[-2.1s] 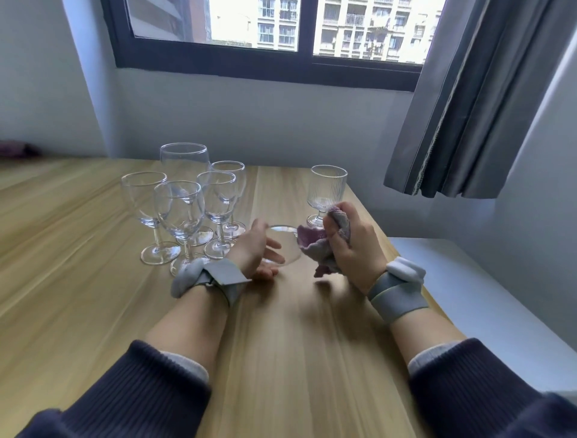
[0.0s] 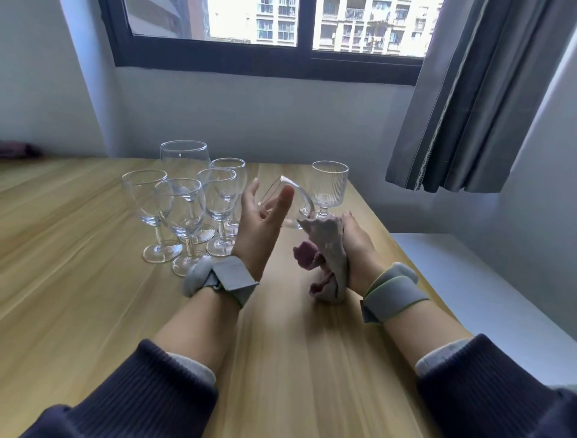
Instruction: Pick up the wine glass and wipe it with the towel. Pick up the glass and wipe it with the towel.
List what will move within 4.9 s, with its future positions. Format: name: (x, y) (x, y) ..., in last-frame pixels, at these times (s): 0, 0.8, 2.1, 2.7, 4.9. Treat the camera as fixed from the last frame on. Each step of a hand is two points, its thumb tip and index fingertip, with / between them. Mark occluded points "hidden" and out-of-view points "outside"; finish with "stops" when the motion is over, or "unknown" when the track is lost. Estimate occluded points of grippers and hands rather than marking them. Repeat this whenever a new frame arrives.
clear wine glass: (288, 204) (283, 194) (265, 201) (255, 194) (257, 194)
ribbed glass goblet: (328, 187) (328, 187) (328, 187) (328, 187) (319, 224)
pink and grey towel: (324, 256) (320, 267) (325, 265) (331, 265) (359, 238)
left hand: (302, 189)/(264, 175) (299, 197)/(270, 176) (274, 243)/(264, 238) (270, 244)/(267, 235) (330, 257)/(314, 218)
right hand: (342, 214)/(322, 229) (329, 209)/(334, 242) (335, 215)/(340, 245) (345, 217)/(345, 236) (386, 208)/(377, 210)

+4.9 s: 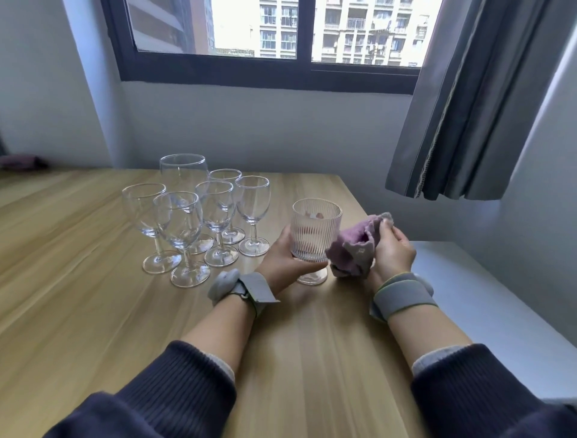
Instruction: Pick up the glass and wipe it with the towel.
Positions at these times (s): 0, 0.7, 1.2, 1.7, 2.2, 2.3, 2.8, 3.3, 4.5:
ribbed glass goblet: (315, 234) (302, 231) (300, 224) (298, 221) (290, 218) (291, 218) (289, 219) (300, 227) (295, 225)
pink and grey towel: (355, 247) (377, 234) (352, 237) (345, 242) (334, 240) (333, 244) (360, 223) (354, 224) (333, 234)
left hand: (326, 267)/(310, 228) (308, 253)/(293, 227) (300, 248)/(290, 218) (291, 244)/(283, 217) (289, 243)/(277, 215) (290, 242)/(276, 215) (292, 244)/(276, 215) (281, 247)/(283, 216) (279, 248)/(275, 216)
right hand: (381, 218)/(373, 219) (387, 231)/(370, 224) (369, 222)/(354, 221) (358, 235)/(363, 231) (329, 258)/(337, 242) (346, 243)/(348, 243) (391, 209)/(372, 195) (377, 206)/(353, 192) (334, 209)/(339, 207)

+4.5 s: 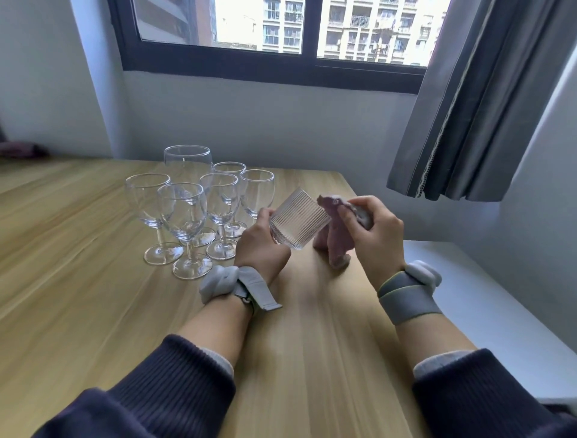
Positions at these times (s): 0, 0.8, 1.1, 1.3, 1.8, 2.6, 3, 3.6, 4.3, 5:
ribbed glass goblet: (298, 220) (315, 230) (311, 229) (311, 230) (299, 226) (306, 233) (308, 238) (309, 233) (318, 223) (315, 220)
pink and grey towel: (338, 230) (360, 232) (365, 243) (365, 233) (330, 239) (324, 251) (329, 253) (331, 248) (334, 246) (325, 250)
left hand: (282, 243)/(279, 211) (289, 245)/(294, 215) (285, 243)/(290, 212) (287, 243)/(291, 211) (283, 243)/(289, 214) (285, 250)/(295, 213) (290, 250)/(299, 217) (288, 248)/(300, 213) (298, 237)/(287, 203) (295, 207)/(285, 216)
right hand: (340, 205)/(344, 203) (386, 181)/(372, 194) (408, 197)/(392, 203) (398, 195)/(381, 193) (342, 211)/(333, 210) (322, 212)/(313, 221) (321, 224)/(320, 232) (333, 227)/(324, 232) (335, 244)/(331, 235) (328, 229)/(328, 223)

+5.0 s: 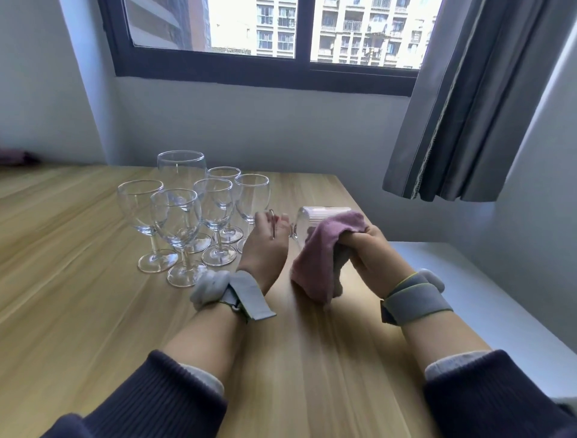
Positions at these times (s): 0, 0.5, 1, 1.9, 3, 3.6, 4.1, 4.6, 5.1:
ribbed glass goblet: (311, 224) (312, 227) (304, 230) (304, 234) (308, 228) (302, 235) stops
pink and grey towel: (322, 254) (326, 259) (311, 259) (311, 268) (307, 262) (321, 253) (319, 253) (316, 252) (322, 250)
left hand: (291, 212)/(281, 220) (306, 215)/(298, 219) (284, 224)/(282, 221) (278, 235)/(282, 242) (281, 211)/(289, 225) (293, 217)/(284, 215) (296, 217)/(298, 233) (281, 222)/(287, 227) (298, 230)/(298, 230)
right hand: (325, 232)/(324, 226) (332, 227)/(329, 225) (318, 229)/(315, 230) (317, 240)/(315, 234) (316, 232)/(317, 225) (332, 213)/(324, 227) (326, 217)/(329, 228) (331, 209)/(332, 221) (333, 216)/(335, 223)

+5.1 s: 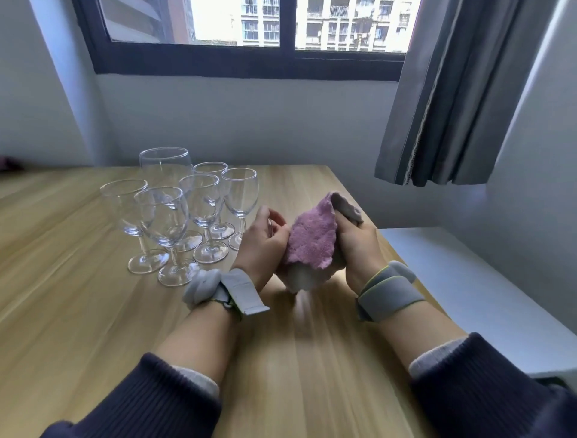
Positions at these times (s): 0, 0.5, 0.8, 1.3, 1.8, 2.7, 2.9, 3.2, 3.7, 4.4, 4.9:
pink and grey towel: (314, 241) (299, 254) (300, 250) (311, 241) (296, 255) (309, 234) (300, 238) (294, 239) (314, 238) (294, 268) (305, 244)
left hand: (288, 223)/(288, 223) (281, 228)/(287, 244) (272, 224)/(274, 236) (288, 217)/(281, 230) (267, 221)/(272, 245) (269, 216)/(270, 233) (265, 224)/(265, 239) (264, 228)/(264, 242) (278, 217)/(273, 232) (253, 215)/(255, 231) (281, 201)/(278, 225)
right hand: (322, 206)/(325, 214) (303, 215)/(311, 222) (307, 205)/(314, 218) (321, 206)/(323, 213) (303, 211)/(308, 219) (332, 206)/(331, 226) (323, 196)/(324, 232) (317, 197)/(319, 225) (326, 210)/(325, 220) (299, 243)/(299, 235) (316, 207)/(316, 215)

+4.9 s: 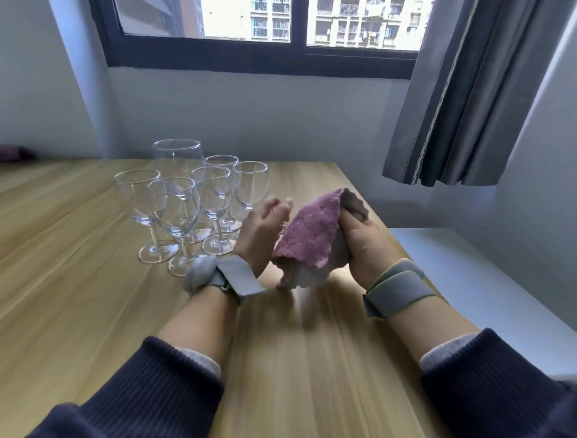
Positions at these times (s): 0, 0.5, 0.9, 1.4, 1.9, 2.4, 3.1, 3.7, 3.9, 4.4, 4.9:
pink and grey towel: (315, 238) (312, 239) (321, 234) (306, 239) (325, 232) (308, 235) (322, 225) (321, 225) (326, 228) (314, 243) (312, 269)
left hand: (292, 194)/(288, 218) (279, 219)/(281, 231) (291, 218)/(290, 217) (286, 237)/(285, 245) (292, 210)/(286, 213) (287, 229)/(287, 239) (280, 207)/(282, 221) (281, 214)/(284, 226) (286, 207)/(280, 206) (278, 203)/(277, 211) (267, 224)/(266, 232)
right hand: (327, 201)/(326, 210) (319, 198)/(328, 211) (333, 202)/(336, 209) (318, 203)/(325, 215) (336, 203)/(335, 210) (330, 192)/(330, 215) (344, 197)/(338, 215) (348, 183)/(342, 212) (345, 203)/(344, 212) (320, 207)/(314, 218) (304, 252)/(299, 233)

